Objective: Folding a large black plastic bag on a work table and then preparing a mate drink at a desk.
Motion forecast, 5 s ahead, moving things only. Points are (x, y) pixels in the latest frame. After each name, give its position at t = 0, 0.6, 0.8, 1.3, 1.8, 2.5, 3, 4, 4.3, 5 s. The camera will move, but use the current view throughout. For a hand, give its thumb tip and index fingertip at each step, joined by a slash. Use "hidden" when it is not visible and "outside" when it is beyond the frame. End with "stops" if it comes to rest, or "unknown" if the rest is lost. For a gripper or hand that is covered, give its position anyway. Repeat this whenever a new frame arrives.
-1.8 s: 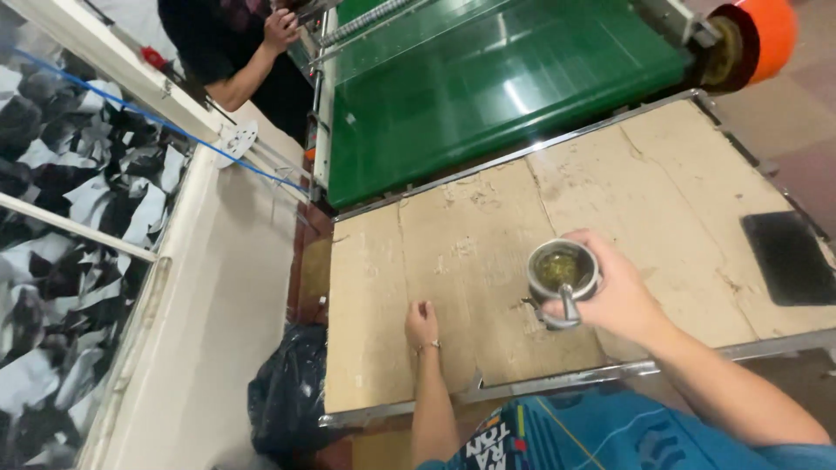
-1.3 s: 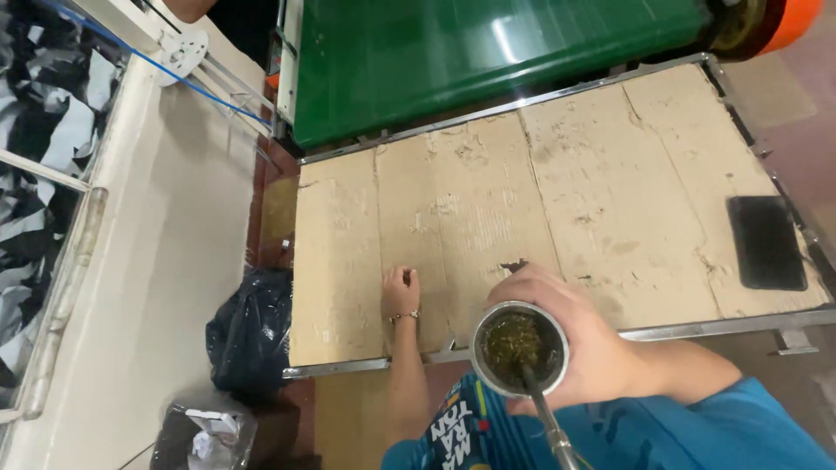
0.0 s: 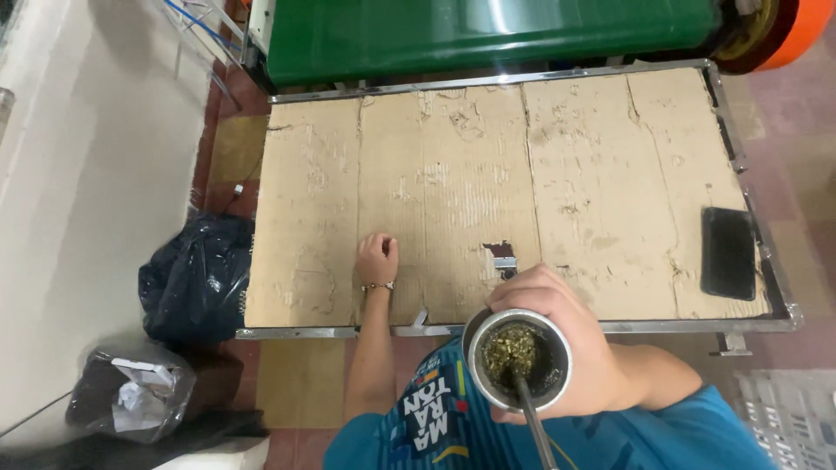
metal mate cup with straw: (517, 358) (521, 313) (522, 291) (568, 269) (575, 270) (569, 267) (570, 268) (577, 280) (577, 288) (547, 355)
left hand: (392, 241)/(390, 242) (389, 241)/(387, 243) (388, 236)/(386, 237) outside/(203, 407) outside/(263, 421) (253, 422)/(270, 410) (275, 417)/(275, 418) (210, 446)/(281, 396) (222, 388)/(286, 361) (414, 257)/(404, 274)
right hand: (497, 425)/(497, 309) (498, 368)/(510, 269) (497, 335)/(512, 252) (544, 299)/(566, 240) (551, 303)/(571, 241) (545, 298)/(567, 237) (545, 299)/(566, 239) (549, 316)/(566, 251) (551, 334)/(563, 255) (536, 433)/(523, 305)

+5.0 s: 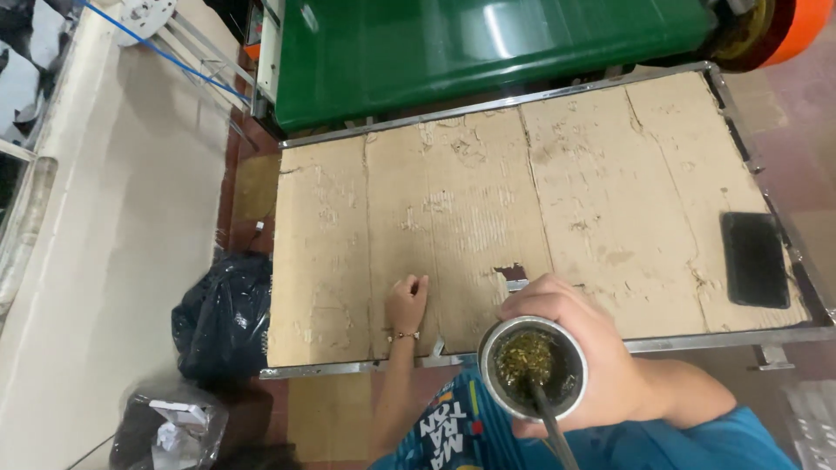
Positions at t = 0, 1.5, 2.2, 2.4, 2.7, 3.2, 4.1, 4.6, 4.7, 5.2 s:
metal mate cup with straw: (532, 367) (535, 366) (546, 309) (532, 302) (494, 302) (510, 289) (502, 289) (497, 302) (500, 302) (511, 321)
left hand: (425, 277)/(416, 295) (427, 280)/(417, 298) (567, 350)/(531, 272) (557, 344)/(521, 270) (484, 283)/(493, 274) (539, 320)/(503, 261) (530, 320)/(495, 262) (522, 340)/(485, 278) (523, 340)/(483, 280) (507, 392)/(455, 294)
right hand: (524, 441)/(508, 320) (519, 434)/(517, 320) (580, 357)/(571, 252) (712, 240)/(772, 224) (724, 261)/(796, 249) (718, 267)/(797, 244) (720, 260)/(790, 241) (586, 316)/(570, 239) (550, 344)/(525, 254) (499, 371)/(500, 292)

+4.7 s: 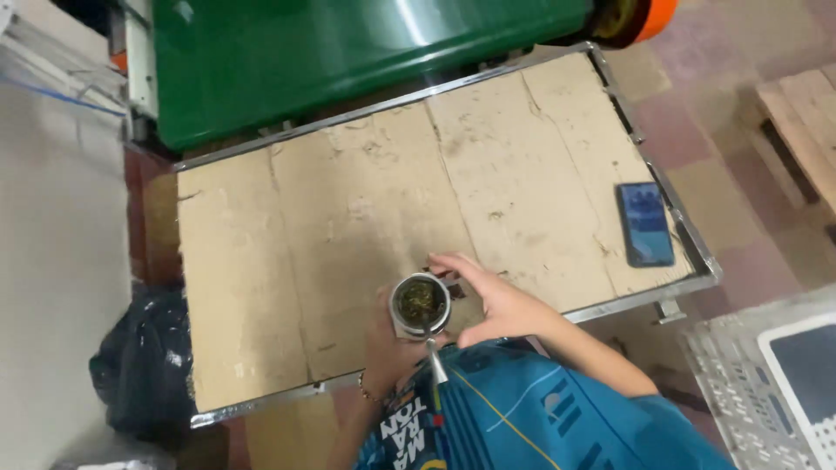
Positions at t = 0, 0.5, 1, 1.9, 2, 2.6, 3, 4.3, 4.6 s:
metal mate cup with straw: (421, 303) (417, 331) (424, 411) (433, 424) (436, 419) (447, 349) (415, 302) outside outside
left hand: (446, 337)/(401, 284) (430, 396)/(368, 308) (370, 292)/(368, 292) (370, 295)/(372, 296) (370, 295)/(372, 297) (375, 294)/(371, 293) (393, 326)/(394, 320) outside outside
right hand: (460, 345)/(431, 257) (412, 383)/(405, 304) outside/(405, 365) outside/(413, 376) outside/(418, 374) (431, 404)/(431, 314) (421, 337)/(402, 278) outside outside

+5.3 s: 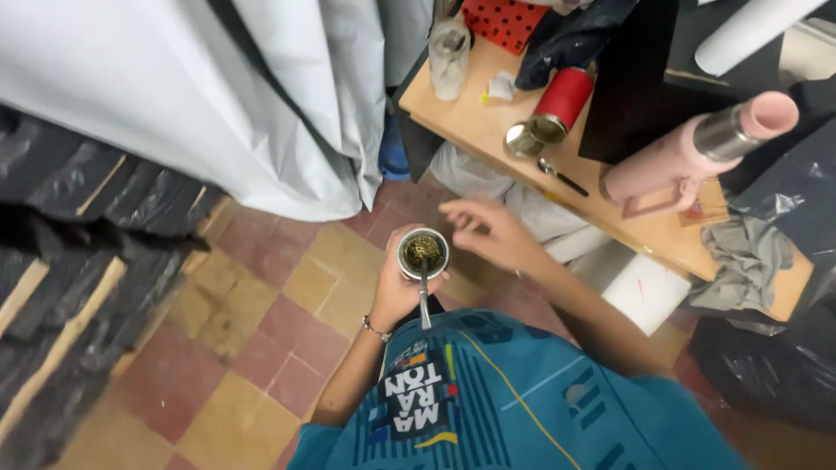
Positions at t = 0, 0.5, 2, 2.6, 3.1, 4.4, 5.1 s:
metal mate cup with straw: (423, 255) (399, 121) (432, 101) (424, 80) (422, 80) (419, 74) (416, 69)
black-handled sugar spoon: hidden (449, 63) (461, 70) (484, 68) hidden (454, 39) outside
left hand: (448, 275)/(421, 229) (403, 144)/(405, 100) (425, 121)/(440, 79) (426, 105)/(433, 60) (425, 106)/(431, 62) (425, 100)/(429, 54) (426, 94)/(428, 48)
right hand: (452, 238)/(442, 208) (462, 54)/(461, 62) (474, 65)/(475, 63) (511, 67)/(511, 63) (461, 58)/(455, 64) (480, 49)/(478, 38) (470, 7)/(472, 7)

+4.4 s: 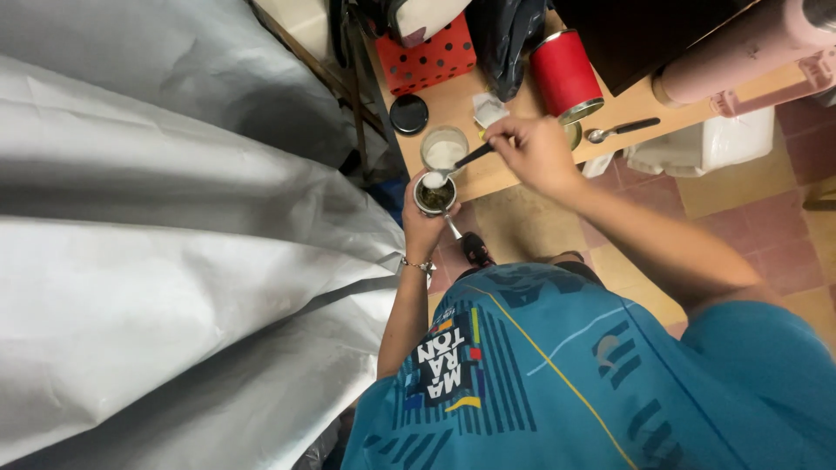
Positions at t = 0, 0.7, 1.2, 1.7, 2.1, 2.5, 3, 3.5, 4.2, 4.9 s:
metal mate cup with straw: (435, 193) (430, 194) (450, 215) (488, 198) (510, 180) (512, 183) (501, 184) (521, 173) (521, 166) (496, 192)
black-handled sugar spoon: (465, 159) (461, 143) (452, 145) stops
black-handled metal spoon: (623, 128) (623, 128) (623, 128) (596, 138) (597, 139) (569, 126) (558, 120) (596, 147) (571, 169) (570, 114)
left hand: (462, 208)/(425, 170) (460, 204)/(421, 168) (478, 230)/(446, 192) (504, 215)/(486, 174) (524, 201)/(501, 157) (524, 205)/(508, 157) (519, 209)/(496, 160) (537, 190)/(521, 151) (542, 189)/(520, 142) (519, 214)/(495, 168)
right hand: (494, 142)/(482, 136) (484, 142)/(478, 135) (516, 150)/(522, 143) (615, 127)/(617, 131) (613, 147)/(612, 144) (563, 137)/(571, 134) (563, 124)/(564, 123) (608, 159)/(607, 158) (588, 189)/(589, 183) (567, 124)/(579, 112)

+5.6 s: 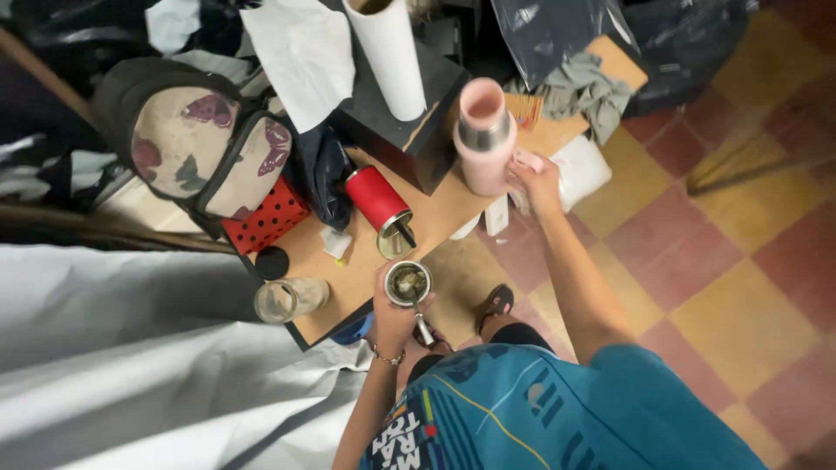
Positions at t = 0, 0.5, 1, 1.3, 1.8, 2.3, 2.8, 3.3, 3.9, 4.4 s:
metal mate cup with straw: (408, 283) (437, 268) (423, 264) (423, 261) (418, 265) (414, 262) (420, 256) (424, 252) (401, 246) (387, 258)
pink thermos with handle: (486, 141) (547, 213) (588, 190) (586, 197) (578, 204) (576, 208) (569, 212) (555, 213) (513, 196) (488, 168)
left hand: (438, 296)/(400, 263) (468, 279)/(422, 240) (447, 275)/(410, 242) (449, 277)/(413, 238) (444, 281)/(407, 243) (440, 278)/(405, 242) (445, 277)/(412, 239) (450, 273)/(415, 232) (433, 263)/(392, 221) (420, 273)/(378, 228)
right hand: (505, 165)/(514, 157) (583, 221)/(619, 222) (599, 213)/(642, 216) (585, 218)/(644, 236) (592, 216)/(636, 241) (600, 220)/(644, 242) (579, 219)/(649, 253) (584, 222)/(640, 247) (550, 209)/(566, 204) (549, 184)/(526, 194)

